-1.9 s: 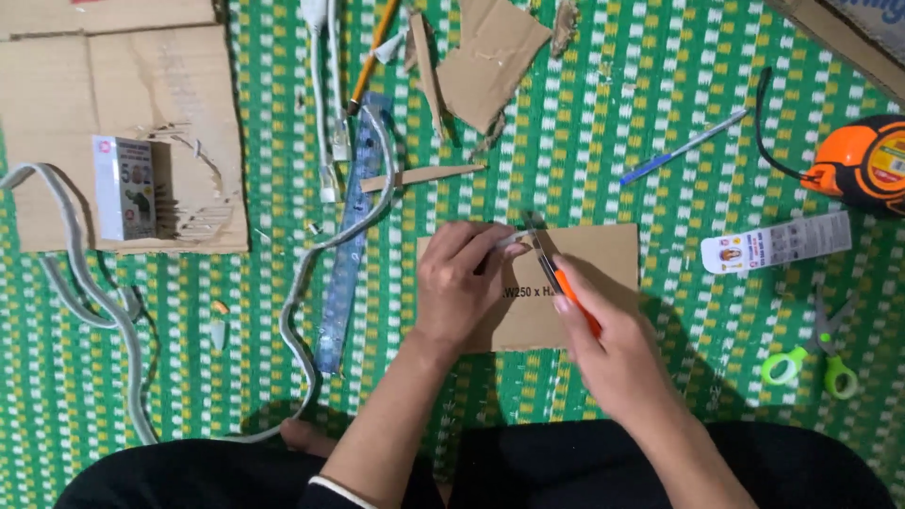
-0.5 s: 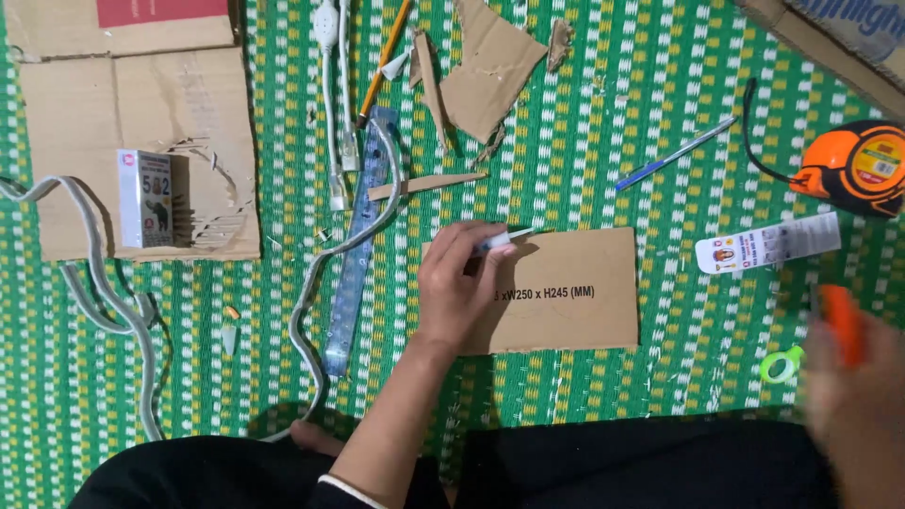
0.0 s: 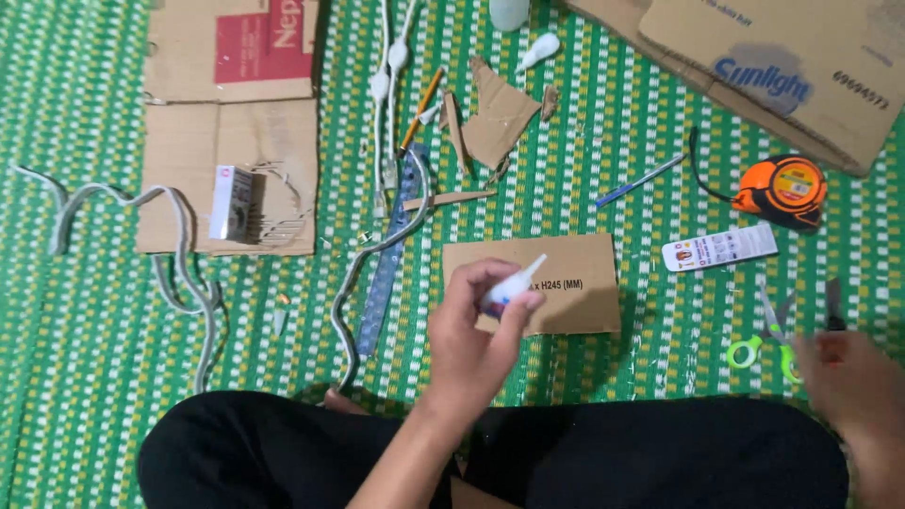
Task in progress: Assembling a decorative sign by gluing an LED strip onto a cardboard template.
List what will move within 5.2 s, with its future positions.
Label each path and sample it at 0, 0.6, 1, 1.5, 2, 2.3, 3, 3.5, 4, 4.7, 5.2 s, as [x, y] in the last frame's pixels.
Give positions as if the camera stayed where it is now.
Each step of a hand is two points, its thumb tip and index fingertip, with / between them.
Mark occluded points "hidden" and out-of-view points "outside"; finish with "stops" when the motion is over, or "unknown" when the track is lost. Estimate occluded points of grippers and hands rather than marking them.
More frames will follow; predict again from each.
small white glue bottle: [509, 290] [539, 435] [533, 457] [536, 482] [544, 490] [536, 479] [511, 444] [535, 470] [609, 506] outside outside
orange utility knife: [834, 331] [852, 313] stops
green-handled scissors: [772, 332] [772, 332] [772, 332] [772, 332] [772, 332] [772, 332] [803, 325] [878, 343] hidden hidden hidden
left hand: [536, 297]/[509, 272] [601, 433]/[552, 395] [604, 458]/[547, 425] [613, 488]/[553, 452] [623, 500]/[561, 466] [612, 489]/[550, 448] [541, 480]/[558, 419] outside/[578, 457] outside/[632, 507] outside outside
right hand: [799, 351]/[818, 355] [758, 348]/[797, 338] [772, 348]/[809, 334] [787, 336]/[811, 319] [803, 340]/[816, 314] [803, 338]/[819, 315] [800, 338]/[816, 314] [797, 296]/[848, 261] outside/[743, 356] outside/[733, 439] outside/[728, 415]

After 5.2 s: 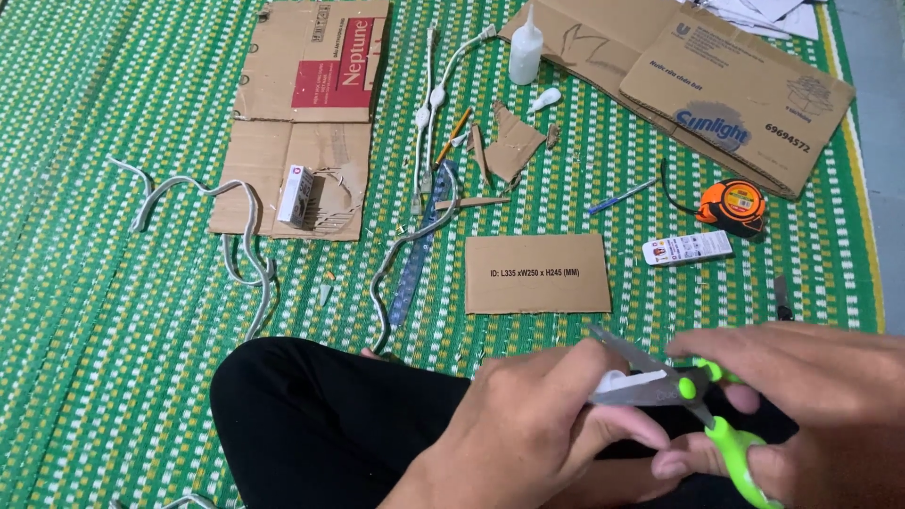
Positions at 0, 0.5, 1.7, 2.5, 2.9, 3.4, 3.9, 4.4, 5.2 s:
small white glue bottle: [609, 383] [601, 374] [579, 389] [578, 398] [594, 407] [579, 400] [582, 401] [598, 414] [586, 399]
green-handled scissors: [687, 387] [699, 397] [661, 418] [657, 426] [656, 427] [657, 430] [655, 431] [652, 429] [648, 418]
left hand: [657, 431]/[619, 376] [642, 391]/[583, 377] [667, 443]/[671, 404] [627, 429]/[598, 408] [632, 434]/[612, 413] [621, 427]/[597, 413] [627, 430]/[603, 419] [633, 445]/[604, 421] [623, 429]/[604, 408]
right hand: [675, 480]/[680, 355] [690, 483]/[698, 399] [720, 495]/[692, 419] [709, 488]/[695, 441] [644, 500]/[675, 410] [669, 502]/[690, 450] [672, 497]/[683, 431] [654, 470]/[666, 414] [652, 469]/[667, 405]

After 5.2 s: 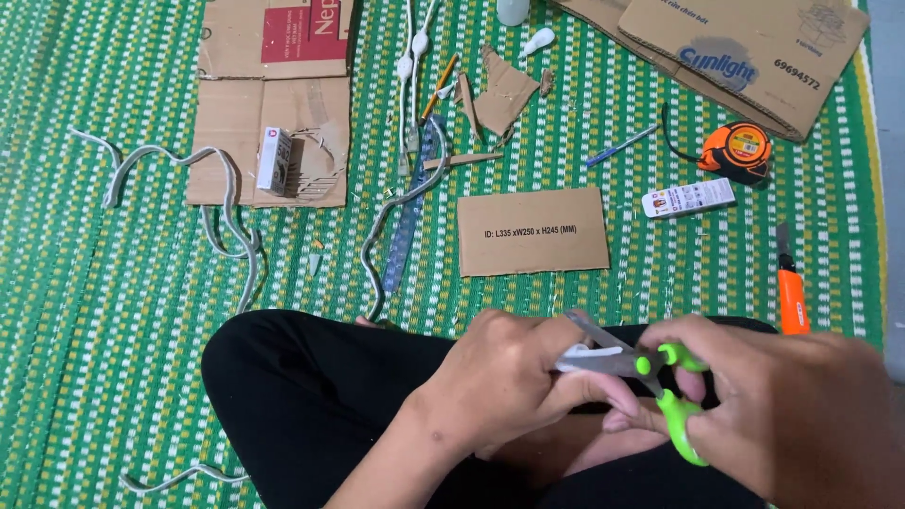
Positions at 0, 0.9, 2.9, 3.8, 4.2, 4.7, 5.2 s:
small white glue bottle: [575, 355] [543, 333] [435, 227] [455, 248] [459, 249] [447, 243] [447, 247]
orange utility knife: [790, 296] [790, 296] hidden [481, 240] [478, 242] [481, 253] [482, 256]
green-handled scissors: [643, 366] [705, 312] [692, 292] stops
left hand: [615, 384]/[596, 363] [588, 368]/[547, 352] [448, 230]/[441, 242] [482, 262]/[471, 257] [481, 266]/[467, 266] [476, 260]/[450, 264] [478, 265]/[454, 263]
right hand: [646, 416]/[663, 351] [659, 389]/[694, 290] unknown

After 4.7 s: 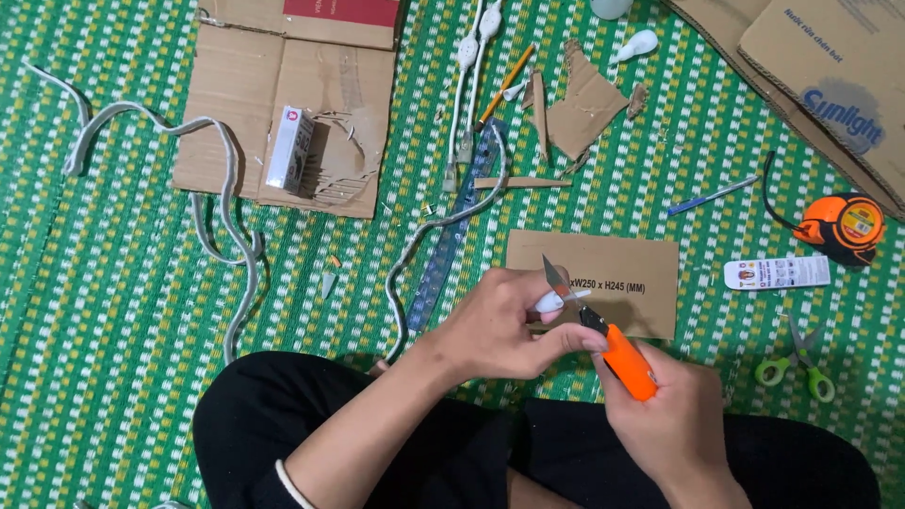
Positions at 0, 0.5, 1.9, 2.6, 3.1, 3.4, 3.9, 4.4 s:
small white glue bottle: [550, 303] [550, 308] [519, 248] [509, 246] stops
orange utility knife: [619, 353] [621, 361] [576, 271] [575, 282] [566, 274] stops
left hand: [595, 343]/[551, 334] [598, 351]/[558, 333] [533, 256]/[514, 226] [512, 255]/[498, 235] stops
right hand: [604, 364]/[612, 369] [605, 372]/[613, 373] [563, 275]/[578, 302] [563, 284]/[578, 310] [561, 281]/[576, 289] [563, 277]/[571, 270] [563, 283]/[560, 253] [563, 282]/[559, 256]

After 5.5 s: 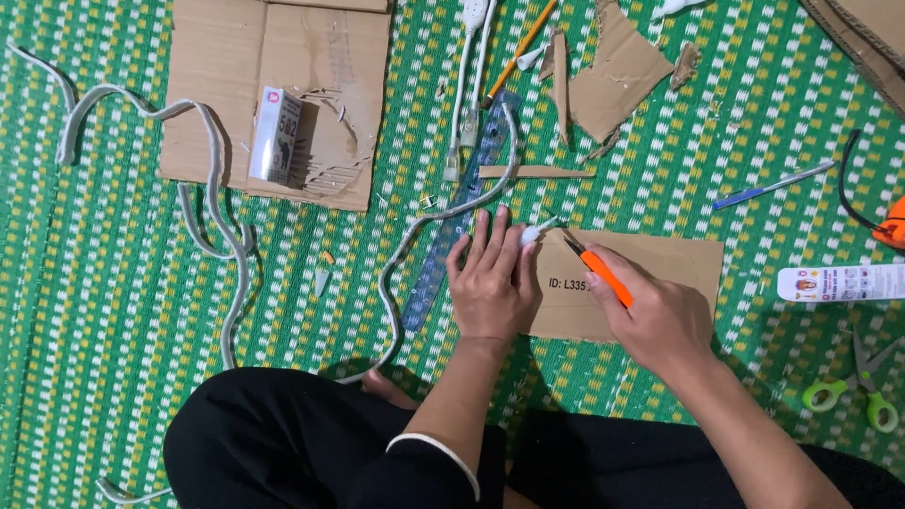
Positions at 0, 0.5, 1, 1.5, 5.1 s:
small white glue bottle: [530, 235] [530, 235] [532, 234] [532, 235] outside
orange utility knife: [602, 273] [586, 262] [602, 282] [591, 265] hidden
left hand: [532, 241]/[523, 222] [531, 242]/[523, 223] [534, 241]/[524, 224] [534, 240]/[527, 221] outside
right hand: [595, 279]/[594, 250] [578, 269]/[579, 244] [589, 284]/[595, 258] [586, 279]/[613, 278] [890, 408]/[896, 386]

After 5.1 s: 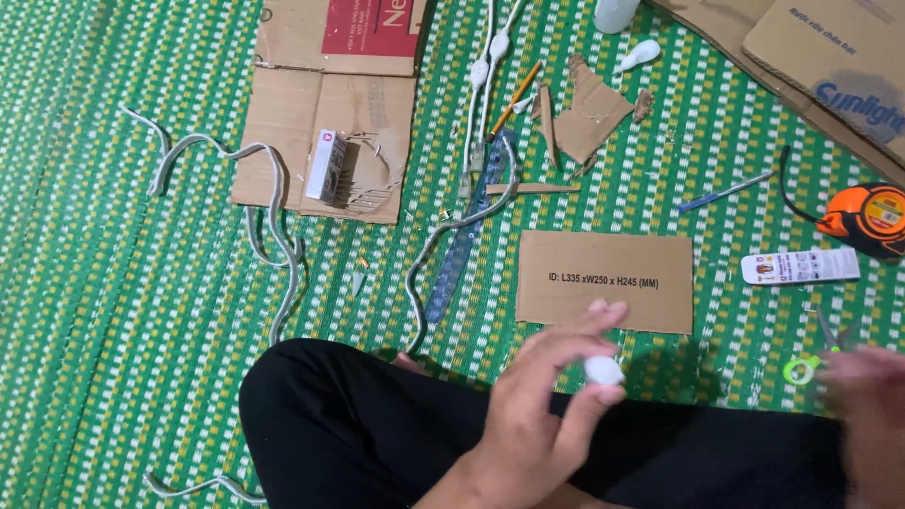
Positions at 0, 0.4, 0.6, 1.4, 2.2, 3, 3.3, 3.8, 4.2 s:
small white glue bottle: [602, 370] [611, 405] [589, 402] [568, 383] [603, 435] [606, 450] stops
small orange glue cap: [362, 263] [362, 263] [362, 263] hidden [590, 473] outside outside outside outside
left hand: [621, 389]/[613, 355] [617, 430]/[613, 395] [518, 395]/[516, 335] [364, 258]/[362, 249] [588, 472]/[573, 455] outside/[603, 494] outside outside outside
right hand: [803, 372]/[805, 354] [616, 381]/[593, 370] [594, 366]/[578, 382] [580, 347]/[560, 364] [628, 394]/[596, 405] [651, 412]/[614, 408] [651, 413]/[614, 419] [642, 409]/[592, 421] [639, 409]/[601, 421]

